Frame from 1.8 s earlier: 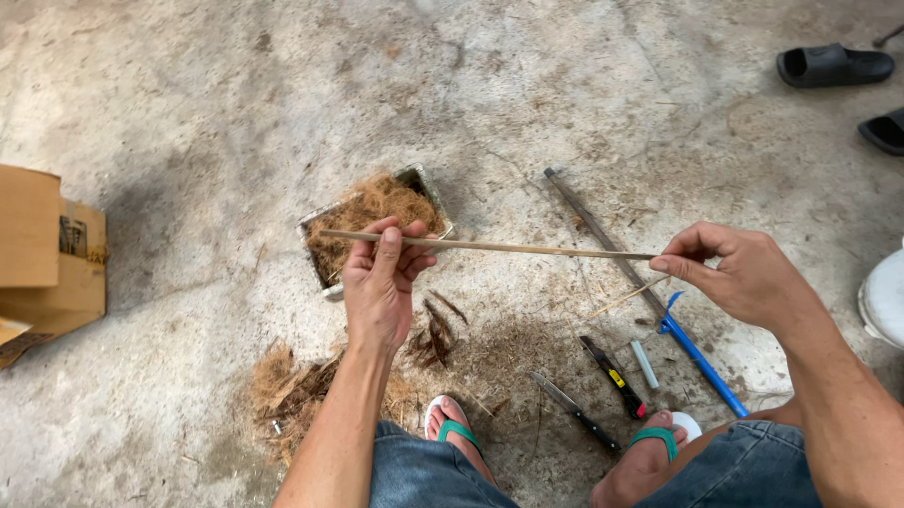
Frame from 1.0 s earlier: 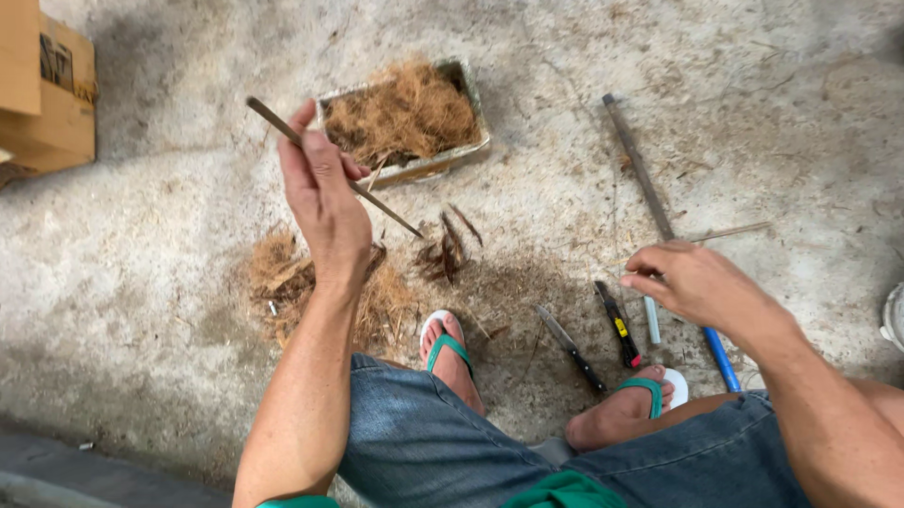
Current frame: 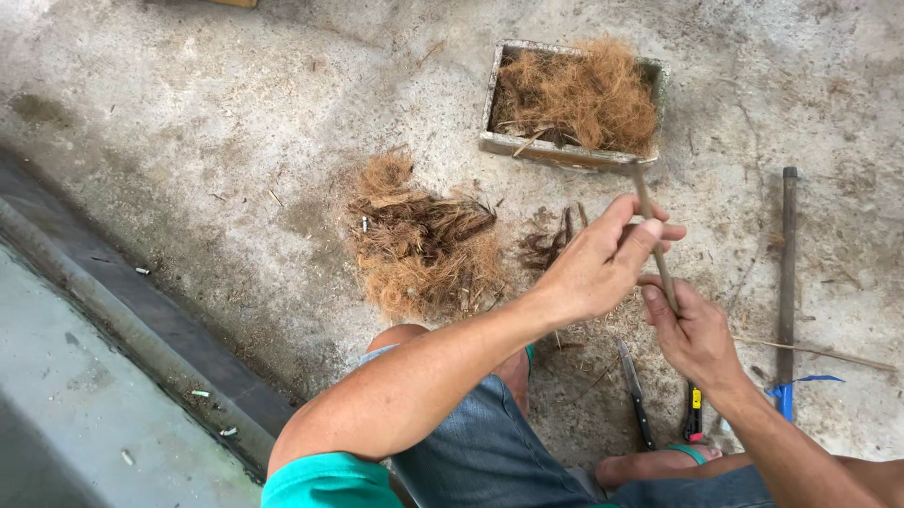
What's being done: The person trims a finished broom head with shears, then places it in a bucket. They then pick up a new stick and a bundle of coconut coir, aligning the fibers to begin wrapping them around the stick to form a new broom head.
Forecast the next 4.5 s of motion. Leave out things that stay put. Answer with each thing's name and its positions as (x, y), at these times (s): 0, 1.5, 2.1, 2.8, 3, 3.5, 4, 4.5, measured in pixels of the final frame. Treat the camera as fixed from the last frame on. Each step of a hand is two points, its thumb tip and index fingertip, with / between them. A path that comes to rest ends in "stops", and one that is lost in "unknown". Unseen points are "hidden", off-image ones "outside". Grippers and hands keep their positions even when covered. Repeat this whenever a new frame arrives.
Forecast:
thin wooden stick: (658, 254) (827, 287) (797, 290) (776, 302) (772, 304) (776, 298) (718, 280) (675, 343)
dark coconut coir bundle: (441, 223) (441, 223) (441, 223) (509, 132) (518, 136) (548, 124) (539, 158) (618, 257)
left hand: (657, 224)/(661, 209) (418, 251)/(413, 258) (456, 238)/(458, 221) (469, 211)/(473, 202) (470, 215)/(477, 208) (464, 184)/(470, 181) (438, 137)/(436, 133) (465, 145)/(466, 133)
right hand: (646, 294)/(640, 278) (791, 310)/(788, 313) (770, 312)/(771, 312) (758, 327)/(756, 324) (755, 328)/(752, 324) (763, 320)/(762, 317) (734, 325)/(720, 305) (678, 362)/(684, 342)

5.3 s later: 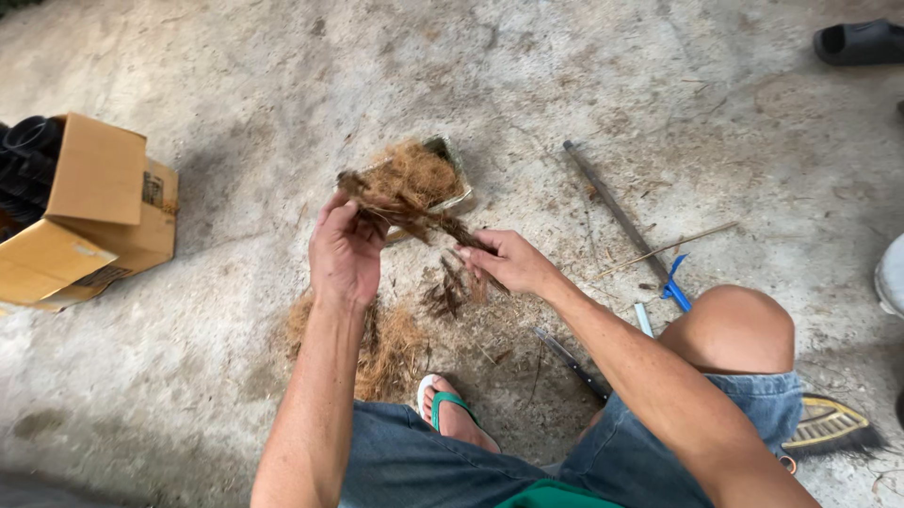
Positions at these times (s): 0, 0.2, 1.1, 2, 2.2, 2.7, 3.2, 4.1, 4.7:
dark coconut coir bundle: (431, 223) (488, 256) (483, 229) (466, 235) (478, 230) (486, 228) (491, 229) (516, 221) (577, 168)
brown coconut husk piece: (364, 195) (355, 229) (355, 302) stops
small dark coir strip: hidden hidden hidden hidden hidden hidden hidden (471, 222) (420, 252)
left hand: (353, 202)/(350, 184) (326, 233)/(320, 221) (484, 225)/(492, 222) (466, 225)/(467, 225) (479, 227)/(478, 222) (488, 237)/(482, 227) (489, 236)/(489, 229) (469, 237)/(470, 236) (421, 260)/(420, 258)
right hand: (466, 256)/(465, 264) (483, 265)/(488, 280) (504, 254)/(497, 250) (484, 246)/(483, 226) (488, 241)/(485, 229) (499, 231)/(493, 227) (504, 225)/(499, 223) (533, 205)/(529, 202) (591, 173)/(588, 168)

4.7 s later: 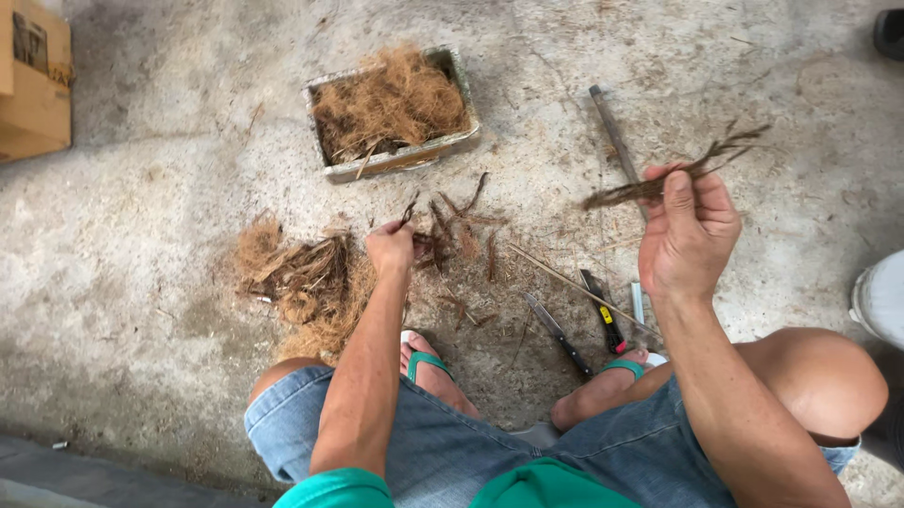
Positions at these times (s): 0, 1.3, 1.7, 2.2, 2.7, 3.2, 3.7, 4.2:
dark coconut coir bundle: (675, 176) (540, 221) (626, 222) (590, 222) (597, 223) (603, 224) (575, 238) (628, 247)
left hand: (409, 223)/(407, 220) (527, 172)/(519, 145) (621, 248)/(618, 221) (563, 199)/(565, 179) (664, 271)/(654, 222) (593, 194)/(601, 183) (560, 170)/(551, 140) (627, 212)/(637, 185)
right hand: (676, 178)/(675, 171) (588, 260)/(551, 212) (688, 184)/(661, 148) (592, 210)/(580, 197) (756, 207)/(713, 156) (643, 210)/(630, 181) (587, 264)/(578, 223) (684, 227)/(644, 192)

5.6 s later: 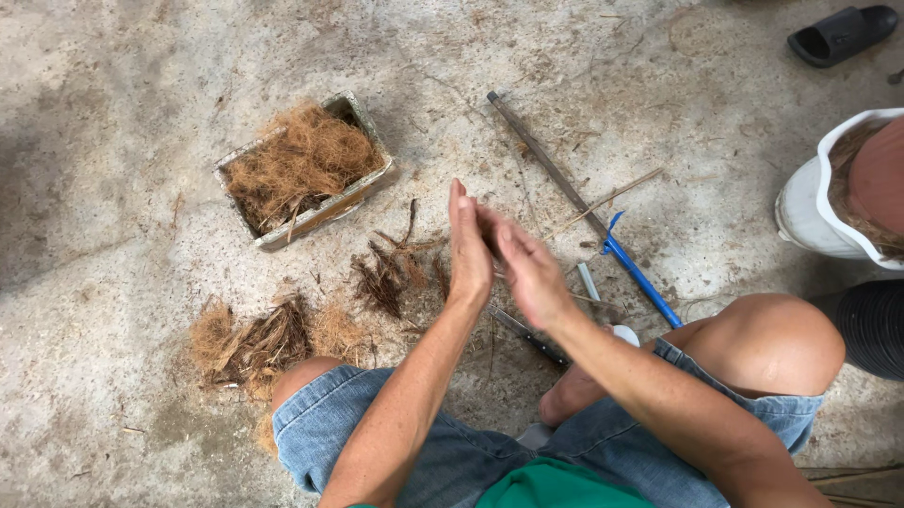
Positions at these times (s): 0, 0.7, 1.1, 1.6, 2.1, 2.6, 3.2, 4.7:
thin wooden stick: (529, 294) (529, 294) (529, 294) (529, 294) (529, 294) (529, 294) (450, 298) (498, 221)
dark coconut coir bundle: (490, 240) (537, 239) (519, 241) (508, 208) (380, 210) (253, 256) (311, 265) (384, 180)
left hand: (462, 198)/(454, 179) (536, 231)/(539, 221) (522, 230)/(533, 223) (506, 228)/(516, 236) (372, 188)/(382, 175) (249, 245)/(252, 232) (305, 245)/(302, 238) (363, 156)/(382, 136)
right hand: (504, 232)/(478, 212) (585, 178)/(530, 175) (534, 211)/(526, 196) (533, 213)/(526, 194) (503, 281)/(504, 272) (472, 301)/(473, 290) (505, 288)/(503, 275) (517, 210)/(504, 185)

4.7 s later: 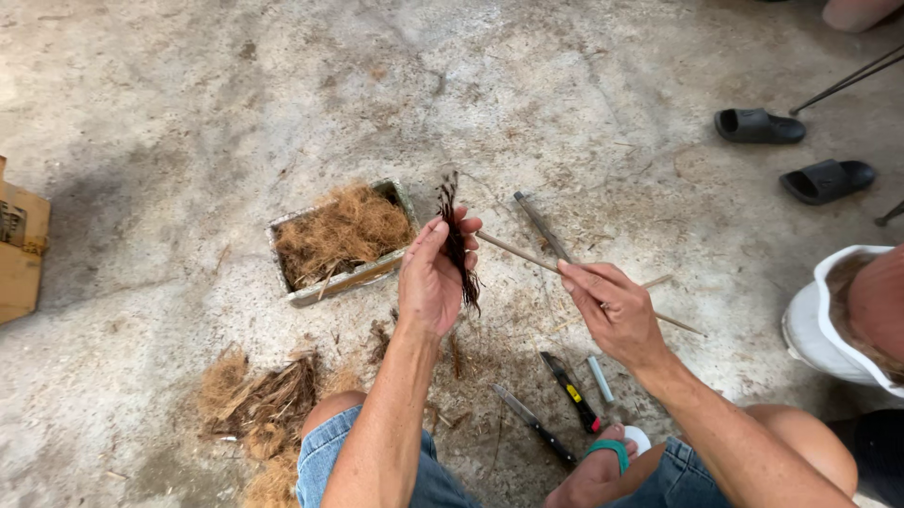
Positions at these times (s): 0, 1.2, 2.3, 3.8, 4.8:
thin wooden stick: (586, 281) (593, 266) (542, 291) hidden hidden
dark coconut coir bundle: (456, 247) (465, 245) (503, 254) (499, 287) (507, 287)
left hand: (442, 225)/(460, 212) (462, 240)/(463, 230) (496, 261)/(500, 252) (511, 290)/(511, 281) (509, 297)/(514, 288)
right hand: (566, 285)/(557, 263) (562, 289)/(551, 268) (528, 300)/(522, 286) (530, 287)/(514, 268) (520, 289)/(518, 279)

